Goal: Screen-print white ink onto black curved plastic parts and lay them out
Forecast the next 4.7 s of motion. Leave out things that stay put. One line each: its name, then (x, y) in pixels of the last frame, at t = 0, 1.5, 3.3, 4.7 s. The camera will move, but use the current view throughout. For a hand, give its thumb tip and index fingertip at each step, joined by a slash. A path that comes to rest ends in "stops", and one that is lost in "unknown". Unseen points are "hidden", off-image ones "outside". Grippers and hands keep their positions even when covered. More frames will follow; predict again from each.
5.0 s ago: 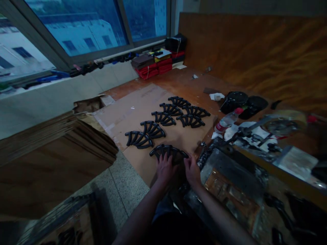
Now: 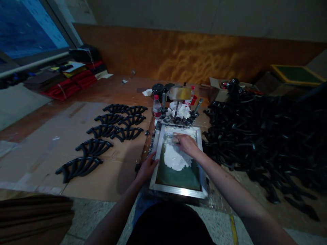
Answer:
aluminium screen-printing frame: (178, 161) (179, 161) (196, 132) (179, 162)
small ink squeegee: (173, 139) (174, 149) (180, 114) (174, 150)
left hand: (157, 160)/(156, 152) (157, 159)/(156, 153) (147, 124)/(152, 130) (158, 159)/(155, 152)
right hand: (177, 143)/(176, 141) (176, 153)/(172, 149) (175, 160)/(170, 158) (175, 154)/(172, 149)

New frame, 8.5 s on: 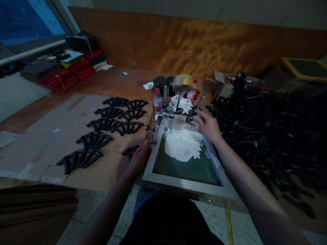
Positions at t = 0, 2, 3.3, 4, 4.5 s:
aluminium screen-printing frame: (185, 151) (183, 153) (181, 156) (192, 126) (192, 126)
black curved plastic part: hidden hidden hidden (167, 155) (117, 164)
left hand: (148, 140)/(154, 141) (152, 147)/(155, 146) (155, 150)/(155, 146) unknown

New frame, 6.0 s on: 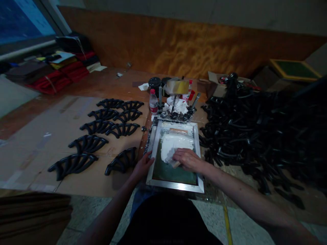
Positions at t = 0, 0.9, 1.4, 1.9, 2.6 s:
aluminium screen-printing frame: (176, 154) (186, 145) (196, 123) stops
small ink squeegee: (175, 159) (176, 107) stops
black curved plastic part: hidden hidden (158, 158) (135, 166) (103, 176)
black curved plastic part: hidden hidden hidden (206, 162) (170, 153)
left hand: (154, 158)/(152, 152) (141, 128)/(152, 131) (164, 156)/(168, 160) unknown
right hand: (179, 161)/(174, 161) (205, 123)/(202, 123) (167, 160)/(166, 158) (210, 160)/(204, 158) (174, 157)/(168, 151)

